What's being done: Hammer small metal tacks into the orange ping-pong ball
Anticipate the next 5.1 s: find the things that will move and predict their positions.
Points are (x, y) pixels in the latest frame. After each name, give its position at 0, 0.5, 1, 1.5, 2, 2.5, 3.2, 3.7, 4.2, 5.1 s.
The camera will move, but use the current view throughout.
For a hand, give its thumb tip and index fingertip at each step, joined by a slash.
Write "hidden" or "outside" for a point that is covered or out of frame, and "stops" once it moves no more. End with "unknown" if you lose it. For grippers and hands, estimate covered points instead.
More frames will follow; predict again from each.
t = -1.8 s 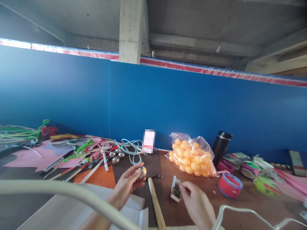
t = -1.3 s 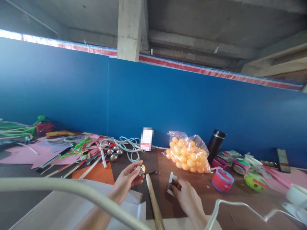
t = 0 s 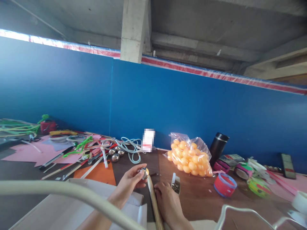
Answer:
orange ping-pong ball studded with metal tacks: (145, 173) (146, 175) (148, 177) (149, 178) (149, 178) (149, 178) (152, 181) stops
left hand: (144, 170)/(146, 165) (145, 172)/(148, 167) (146, 174)/(149, 169) (147, 175)/(150, 170) (147, 175)/(150, 171) (147, 175)/(150, 171) (150, 176)/(154, 174) (151, 178)/(155, 175) stops
right hand: (160, 188)/(155, 191) (160, 184)/(158, 188) (157, 185)/(156, 185) (159, 186)/(159, 184) (159, 185)/(161, 188) (159, 183)/(160, 184) (158, 185)/(158, 187) stops

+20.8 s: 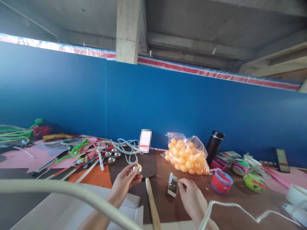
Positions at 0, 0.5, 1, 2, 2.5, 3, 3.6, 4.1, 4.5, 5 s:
orange ping-pong ball studded with metal tacks: (138, 169) (138, 169) (142, 172) (148, 180) (148, 180) (149, 181) (149, 183) stops
small metal tack: hidden hidden (174, 170) (156, 178) (156, 178) (152, 181) (153, 183) stops
left hand: (137, 169)/(137, 163) (137, 169)/(138, 163) (141, 172)/(141, 165) (146, 179)/(149, 172) (144, 178)/(149, 173) (148, 183)/(151, 172) (150, 185)/(152, 177) stops
right hand: (182, 182)/(179, 186) (174, 182)/(170, 183) (175, 172)/(175, 173) (159, 178)/(157, 182) (158, 179)/(157, 183) (154, 182)/(154, 185) (156, 182)/(156, 188) stops

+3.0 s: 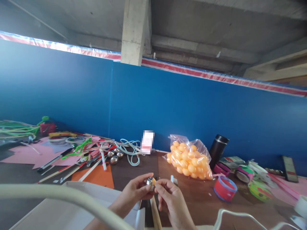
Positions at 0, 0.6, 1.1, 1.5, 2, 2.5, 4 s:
orange ping-pong ball studded with metal tacks: (151, 183) (152, 186) (152, 186) (152, 186) (152, 186) (151, 187) (152, 190)
left hand: (151, 185)/(153, 175) (153, 188)/(154, 180) (152, 188)/(154, 180) (153, 188)/(154, 180) (153, 189)/(155, 181) (152, 189)/(155, 182) (155, 194)/(159, 187)

